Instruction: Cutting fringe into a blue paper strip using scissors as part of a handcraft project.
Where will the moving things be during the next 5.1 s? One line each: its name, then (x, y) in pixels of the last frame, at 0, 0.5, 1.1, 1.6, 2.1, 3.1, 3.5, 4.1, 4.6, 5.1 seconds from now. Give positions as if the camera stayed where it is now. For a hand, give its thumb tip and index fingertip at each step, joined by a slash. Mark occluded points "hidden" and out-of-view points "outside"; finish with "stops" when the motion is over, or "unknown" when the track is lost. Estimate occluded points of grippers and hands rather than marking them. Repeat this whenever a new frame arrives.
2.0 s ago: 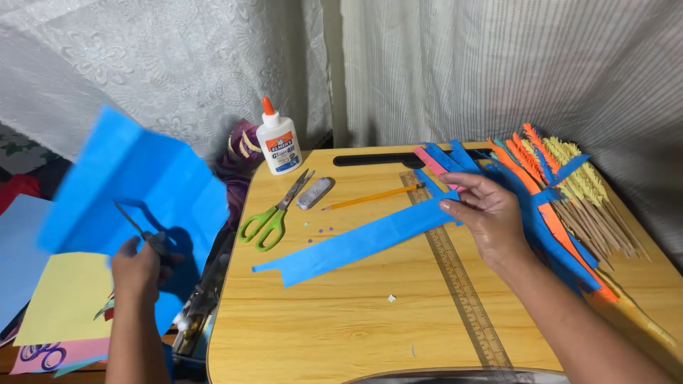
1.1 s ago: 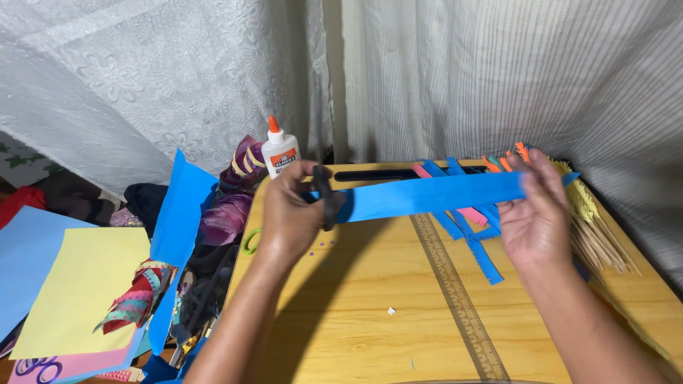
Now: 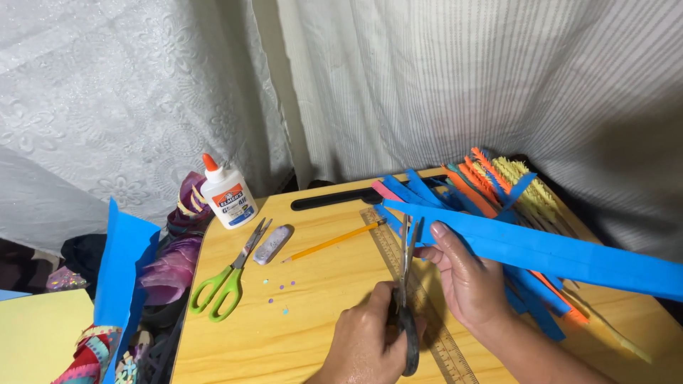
black-handled scissors: (404, 293) (403, 293) (402, 292) (399, 291) (379, 281) (342, 252) (334, 248) (327, 245) (304, 229) (302, 231)
long blue paper strip: (544, 251) (534, 253) (525, 250) (522, 248) (519, 234) (405, 251) (469, 216) (398, 228) (419, 210) (373, 220)
left hand: (420, 320)/(403, 300) (418, 319)/(404, 295) (415, 313)/(401, 307) (414, 311)/(401, 311) (403, 297)/(408, 299) (381, 283)/(367, 262) (377, 275)/(361, 258) (367, 267)/(350, 251) (341, 257)/(327, 239) (340, 252)/(325, 238)
right hand: (436, 230)/(438, 214) (430, 233)/(417, 218) (426, 233)/(421, 214) (424, 231)/(419, 216) (415, 228)/(414, 217) (394, 340)/(395, 330) (389, 274)/(388, 275) (389, 296)/(358, 242) (519, 178)/(492, 137) (397, 247)/(391, 204)

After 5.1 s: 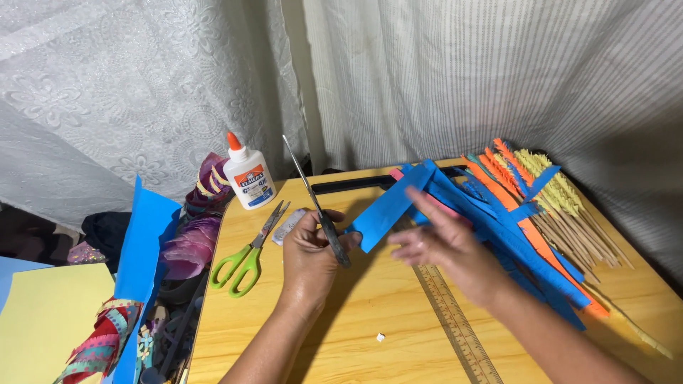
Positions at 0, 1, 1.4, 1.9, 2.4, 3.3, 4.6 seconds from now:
black-handled scissors: (321, 213) (415, 280) (414, 279) (414, 281) (415, 281) (416, 283) (421, 285)
long blue paper strip: (393, 205) (461, 184) (456, 187) (456, 198) (462, 186) stops
left hand: (359, 235)/(344, 221) (413, 307)/(409, 291) (411, 306)/(405, 285) (412, 305)/(403, 282) (410, 312)/(405, 278) (412, 313)/(406, 278) (417, 316)/(407, 312)
right hand: (417, 232)/(410, 191) (458, 214)/(471, 162) (448, 227)/(458, 173) (442, 235)/(449, 180) (442, 240)/(448, 181) stops

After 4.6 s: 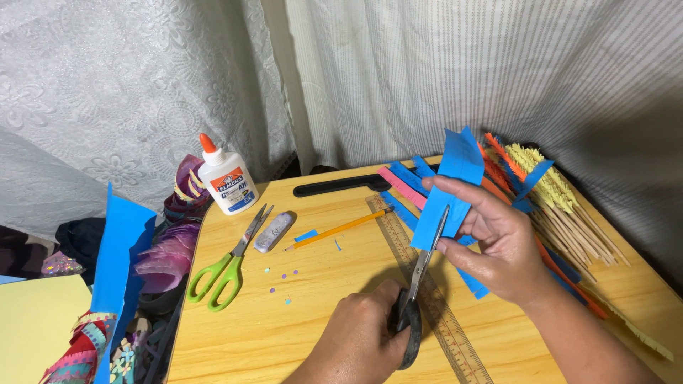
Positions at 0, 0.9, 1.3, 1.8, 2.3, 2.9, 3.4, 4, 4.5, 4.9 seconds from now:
black-handled scissors: (413, 292) (413, 291) (414, 289) (421, 295) (423, 284) (425, 284) (423, 283) (423, 282) (430, 284) (423, 282)
long blue paper strip: (451, 192) (453, 155) (454, 155) (471, 151) (443, 172) (441, 177) (433, 193) (432, 194) (442, 197) (426, 218)
left hand: (410, 325)/(399, 322) (407, 326)/(407, 302) (421, 322)/(412, 304) (417, 329)/(422, 298) (422, 320)/(412, 301) (425, 318)/(421, 298) (407, 313)/(409, 293) (422, 321)/(418, 308) (419, 322)/(416, 312) (419, 328)/(414, 302)
right hand: (434, 246)/(435, 184) (437, 244)/(438, 179) (437, 245)/(437, 181) (459, 225)/(464, 163) (435, 249)/(433, 189) (439, 242)/(434, 189) (432, 250)/(429, 197) (431, 251)/(430, 193) (444, 235)/(436, 199) (432, 247)/(429, 199)

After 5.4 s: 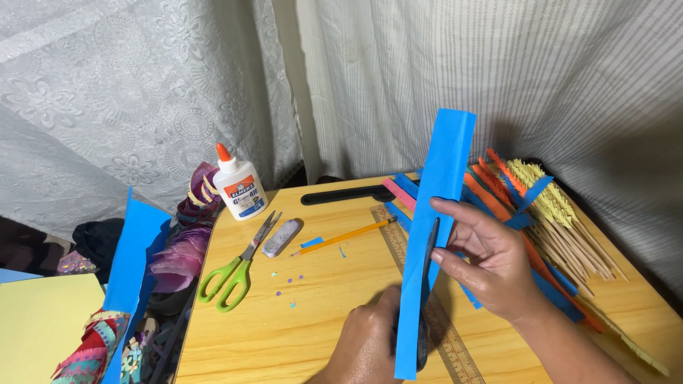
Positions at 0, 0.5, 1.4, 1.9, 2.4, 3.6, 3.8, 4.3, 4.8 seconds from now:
black-handled scissors: (425, 288) (432, 289) (425, 286) (418, 285) (417, 282) (406, 278) (414, 279) (409, 275) (399, 274)
long blue paper strip: (426, 229) (434, 236) (417, 247) (408, 258) (404, 258) (393, 278) (400, 282) (398, 287) (394, 291)
left hand: (417, 338)/(419, 302) (426, 333)/(425, 311) (418, 325)/(418, 322) (409, 322)/(402, 314) (408, 319)/(408, 314) (404, 317)/(401, 308) (407, 320)/(407, 310) (406, 324)/(400, 307) (397, 306)/(392, 301)
right hand: (432, 257)/(432, 204) (452, 235)/(455, 189) (434, 250)/(436, 203) (424, 263)/(429, 217) (424, 263)/(426, 218) (412, 273)/(411, 228) (425, 254)/(426, 218) (414, 263)/(415, 228) (403, 264)/(401, 231)

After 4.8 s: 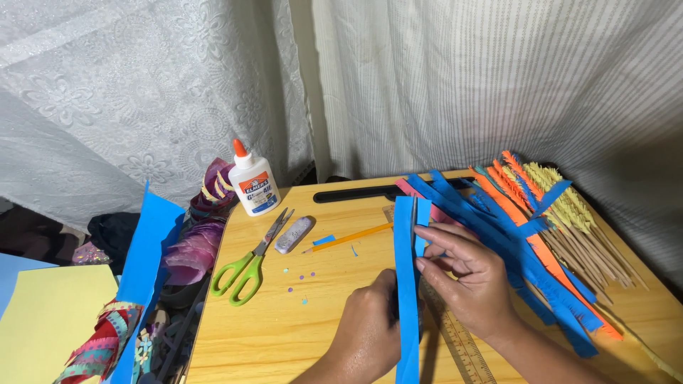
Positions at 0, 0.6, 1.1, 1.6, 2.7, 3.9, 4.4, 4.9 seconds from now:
black-handled scissors: (415, 272) (412, 268) (412, 267) (411, 266) (366, 241) (281, 260) stops
long blue paper strip: (408, 290) (403, 292) (403, 294) (401, 295) (396, 301) (389, 315) stops
left hand: (411, 305)/(406, 300) (410, 300)/(404, 294) (405, 298)/(402, 296) (409, 293)/(405, 302) (360, 260)/(342, 256) (389, 264)/(389, 263) (377, 254)/(367, 232) (379, 253)/(369, 234)
right hand: (418, 264)/(417, 230) (402, 277)/(415, 228) (401, 279)/(414, 230) (399, 277)/(413, 226) (399, 265)/(407, 223) (390, 302)/(387, 251) (387, 310)/(374, 280) (388, 303)/(379, 278)

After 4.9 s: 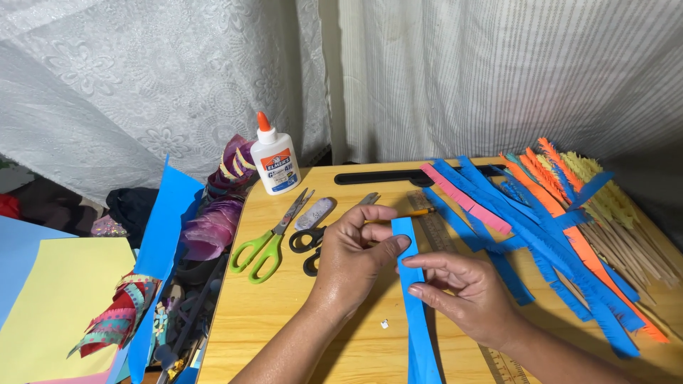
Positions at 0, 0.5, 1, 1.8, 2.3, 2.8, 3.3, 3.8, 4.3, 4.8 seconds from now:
long blue paper strip: (415, 304) (408, 302) (384, 286) (403, 300) (409, 300) (414, 303) (417, 304) (424, 307) stops
left hand: (408, 237)/(398, 217) (394, 224)/(394, 224) (335, 191)/(335, 192) (383, 217)/(382, 218) (388, 221)/(385, 203) (393, 228)/(391, 213) (391, 230)/(394, 215) (399, 235)/(402, 222) (399, 234)/(403, 217) (401, 232)/(403, 225)
right hand: (413, 291)/(404, 264) (409, 301)/(395, 286) outside/(409, 373) (406, 281)/(404, 256) (408, 288)/(418, 265) (410, 284)/(407, 254) (414, 281)/(411, 245) (416, 279)/(418, 246) (417, 280)/(421, 230) (416, 281)/(414, 234)

